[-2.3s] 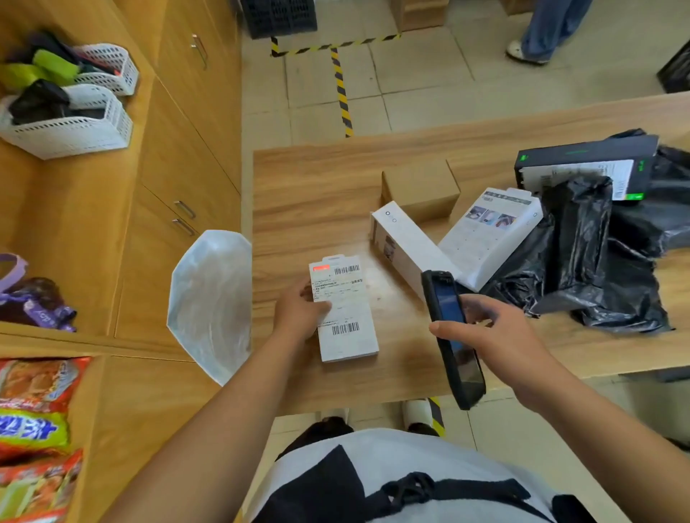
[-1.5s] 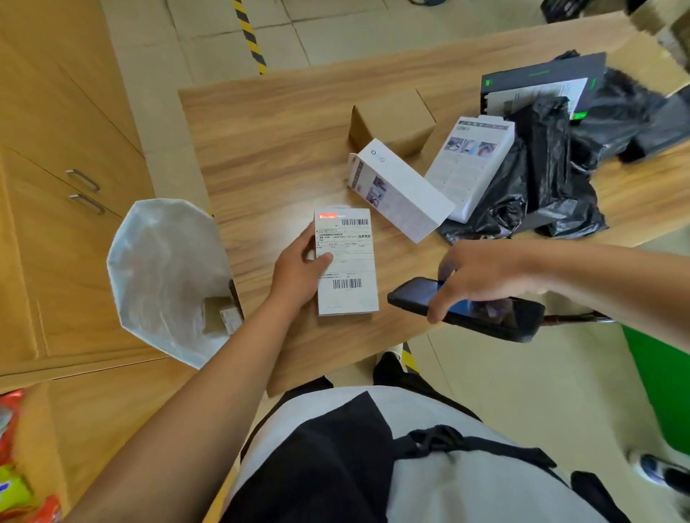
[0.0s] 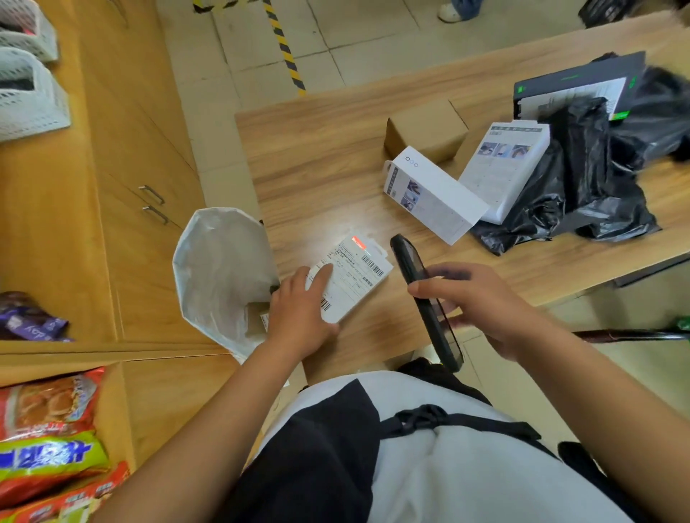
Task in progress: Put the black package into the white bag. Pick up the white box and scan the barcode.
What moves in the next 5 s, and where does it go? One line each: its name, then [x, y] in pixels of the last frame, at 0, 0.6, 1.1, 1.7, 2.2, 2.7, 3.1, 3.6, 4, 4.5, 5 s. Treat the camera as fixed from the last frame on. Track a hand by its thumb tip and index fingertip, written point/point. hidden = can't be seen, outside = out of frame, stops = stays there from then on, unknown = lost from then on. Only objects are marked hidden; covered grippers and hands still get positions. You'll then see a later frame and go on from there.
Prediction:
black handheld barcode scanner: [427, 303] [381, 296] [411, 298] [513, 291] [598, 274] [615, 248] [561, 267] [575, 266] [594, 263] [578, 268] [552, 267]
white box with barcode label: [345, 276] [208, 275] [222, 276] [270, 327] stops
white box with barcode label: [433, 195] [433, 195] [433, 195] [433, 195] [437, 192] [432, 217] [409, 281] [404, 278] [424, 270] [414, 266] [422, 263]
left hand: [339, 322]/[325, 263] [236, 294]/[190, 273] [252, 288]/[196, 272] [383, 258]/[389, 249] [484, 184]/[419, 189] [455, 224]/[422, 222] [413, 309]/[405, 296] [443, 279]/[383, 269] [413, 274]/[453, 240] [404, 263]/[372, 242] [402, 274]/[400, 246]
right hand: [408, 293]/[408, 285] [361, 281]/[366, 267] [392, 286]/[394, 276] [501, 273]/[494, 267] [589, 255]/[577, 252] [623, 231]/[578, 230] [557, 249]/[529, 239] [572, 251]/[547, 242] [593, 247]/[569, 239] [578, 252]/[552, 241] [543, 254]/[523, 245]

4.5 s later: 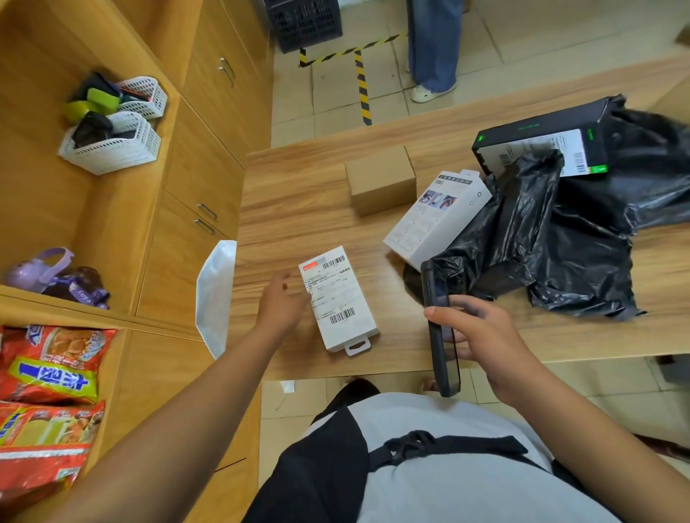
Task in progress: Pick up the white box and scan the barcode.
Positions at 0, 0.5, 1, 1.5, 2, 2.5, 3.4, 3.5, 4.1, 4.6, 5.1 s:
black handheld barcode scanner: [440, 328] [397, 320] [370, 355] [350, 383] [341, 385] [349, 368] [281, 306] [267, 304] [263, 322] [274, 320] [381, 329]
white box with barcode label: [339, 299] [343, 297] [342, 297] [339, 299] [338, 299] [338, 299] [227, 289] [205, 287] [202, 281] [209, 316] hidden
left hand: [310, 293]/[291, 269] [313, 303]/[321, 277] [310, 296]/[326, 274] [309, 295]/[329, 273] [308, 294]/[328, 272] [324, 296]/[324, 269] [244, 309]/[220, 269] [224, 303]/[198, 271] [216, 292]/[196, 272] [211, 273]/[214, 264] [336, 259]/[341, 251]
right hand: [426, 310]/[433, 296] [368, 304]/[397, 294] [329, 348]/[372, 340] [310, 375]/[358, 373] [304, 375]/[351, 375] [311, 353]/[354, 358] [263, 293]/[278, 287] [247, 292]/[264, 286] [242, 308]/[269, 300] [252, 306]/[286, 296] [372, 304]/[376, 303]

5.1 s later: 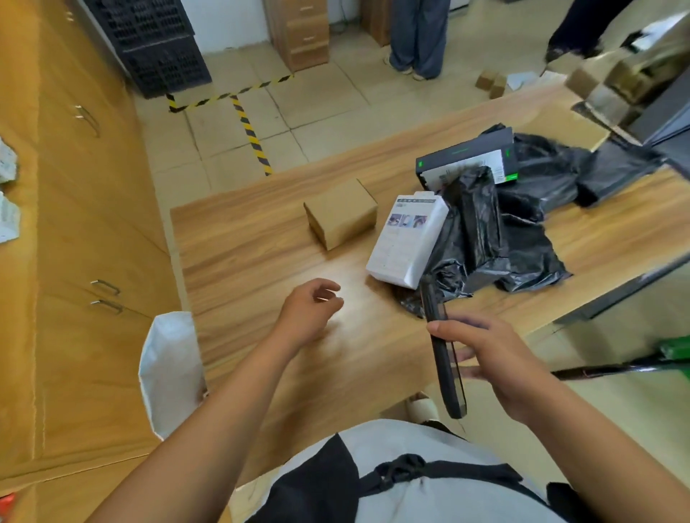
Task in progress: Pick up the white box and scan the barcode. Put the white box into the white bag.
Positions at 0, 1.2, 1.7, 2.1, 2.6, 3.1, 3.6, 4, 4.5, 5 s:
black handheld barcode scanner: [443, 349] [486, 295] [492, 310] [484, 311] [454, 310] [429, 308] [396, 331] [386, 338] [388, 367] [396, 377]
white box with barcode label: [408, 239] [352, 322] [338, 348] [328, 344] [315, 338] [317, 334] [311, 327] [313, 324] [314, 329] [311, 332]
left hand: [339, 298]/[340, 289] [363, 352]/[346, 343] [344, 365]/[317, 360] [330, 350]/[300, 343] [341, 350]/[293, 333] [302, 345]/[326, 303] [283, 324]/[245, 312] [292, 331]/[280, 298] [287, 331]/[286, 299] [283, 331]/[288, 297]
right hand: [427, 328]/[424, 326] [465, 285]/[468, 283] [468, 298]/[471, 294] [465, 300]/[456, 300] [430, 295]/[428, 288] [410, 295]/[411, 291] [371, 318]/[378, 312] [346, 339]/[380, 315] [350, 386]/[385, 364] [357, 395]/[383, 372]

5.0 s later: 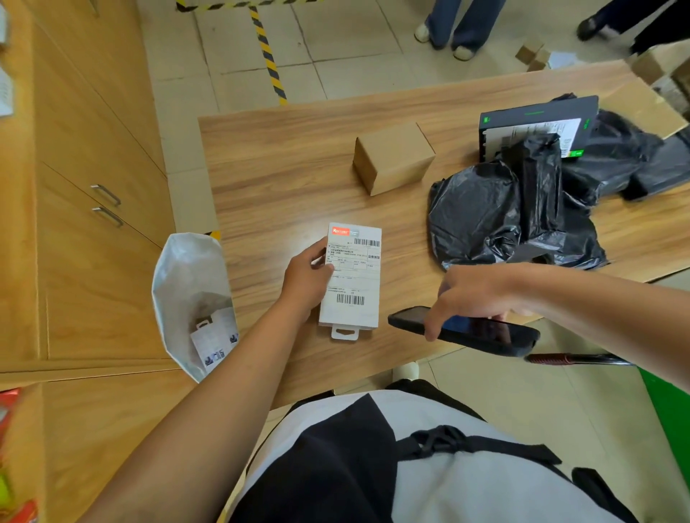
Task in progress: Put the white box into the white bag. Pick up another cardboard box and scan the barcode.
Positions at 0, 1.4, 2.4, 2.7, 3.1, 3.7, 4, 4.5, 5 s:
black handheld barcode scanner: [465, 331] [332, 278] [555, 278] [587, 269] [583, 233] [542, 243] [551, 249] [561, 254] [533, 264]
white box with barcode label: [351, 277] [188, 297] hidden hidden hidden hidden hidden hidden hidden
small brown cardboard box: [394, 159] [394, 159] [397, 160] [394, 162] [394, 196] [375, 276] [384, 274] [388, 278] [388, 263]
left hand: [325, 271]/[334, 237] [205, 309]/[169, 297] [387, 187]/[379, 131] [390, 184]/[376, 138] [397, 210]/[378, 213] [375, 301]/[364, 296] [418, 299]/[373, 282] [371, 288]/[374, 266] [388, 276]/[354, 232]
right hand: [427, 342]/[443, 326] [309, 271]/[310, 269] [543, 253]/[531, 243] [589, 244]/[559, 243] [583, 209]/[565, 205] [531, 227]/[523, 232] [541, 234]/[531, 238] [554, 237]/[539, 238] [522, 248]/[514, 252]

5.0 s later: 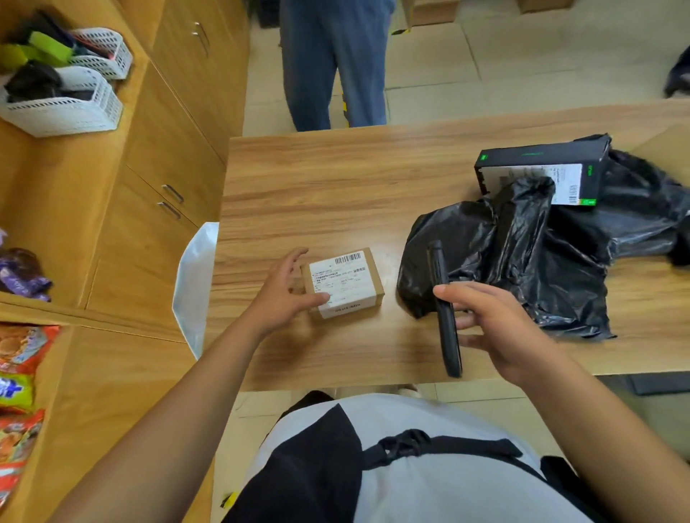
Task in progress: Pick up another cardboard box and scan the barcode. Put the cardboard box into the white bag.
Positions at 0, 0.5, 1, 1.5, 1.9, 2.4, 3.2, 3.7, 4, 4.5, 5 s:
black handheld barcode scanner: [445, 310] [402, 318] [392, 339] [383, 338] [339, 303] [251, 301] [313, 322] [504, 371] [563, 367] [574, 337] [511, 338]
small brown cardboard box: [343, 284] [293, 278] [277, 279] [272, 275] [199, 256] [88, 264] hidden hidden hidden hidden hidden
black plastic package with label: [444, 248] [444, 248] [444, 248] [444, 248] [444, 248] [444, 248] [444, 248] [446, 251] [445, 248] [395, 264] [361, 292]
left hand: [327, 295]/[308, 249] [321, 292]/[320, 267] [311, 282]/[316, 273] [306, 278]/[312, 270] [252, 268]/[257, 258] [142, 286]/[142, 287] [240, 254]/[243, 245] [446, 292]/[435, 263] [458, 284]/[457, 277] [370, 299]/[381, 296] [340, 307]/[327, 298]
right hand: [433, 290]/[432, 294] [377, 299]/[399, 287] [347, 337]/[393, 326] [343, 335]/[391, 329] [298, 304]/[343, 297] [222, 293]/[244, 286] [290, 307]/[316, 297] [495, 344]/[492, 340] [554, 338]/[539, 336] [560, 312]/[544, 296] [494, 323]/[485, 316]

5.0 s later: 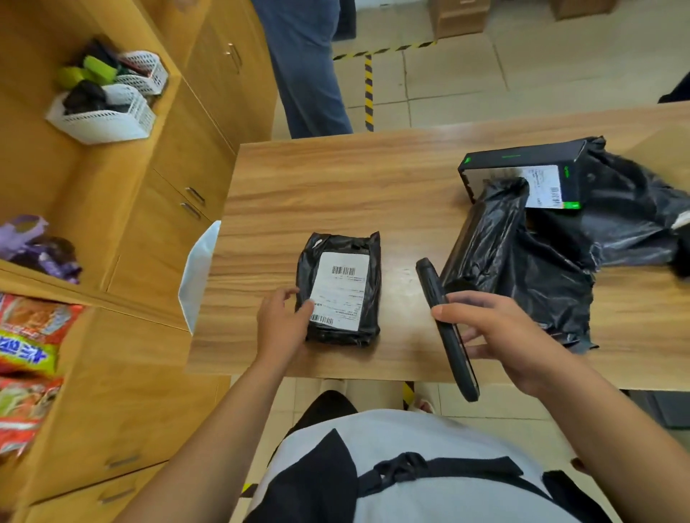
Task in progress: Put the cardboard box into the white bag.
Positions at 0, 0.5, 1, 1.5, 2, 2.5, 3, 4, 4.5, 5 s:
black handheld barcode scanner: [447, 330] [417, 310] [374, 306] [368, 304] [341, 315] [344, 327] [375, 321] [270, 283] [224, 266] [258, 264]
black plastic package with label: [339, 288] [341, 277] [321, 260] [326, 261] [324, 270] [306, 280] [310, 281] [187, 270] [169, 261] [180, 306]
left hand: [310, 299]/[300, 290] [365, 311]/[341, 255] [313, 262]/[315, 239] [330, 292]/[327, 240] [315, 298]/[332, 241] [285, 270]/[325, 249] [320, 312]/[309, 264] [199, 285]/[181, 269] [181, 260]/[187, 270] [199, 251]/[203, 245]
right hand: [427, 312]/[429, 308] [398, 291]/[409, 274] [340, 280]/[387, 272] [334, 306]/[373, 297] [307, 312]/[343, 312] [302, 308]/[358, 315] [350, 298]/[390, 287] [242, 279]/[267, 259] [200, 259]/[230, 247] [241, 254]/[260, 239]

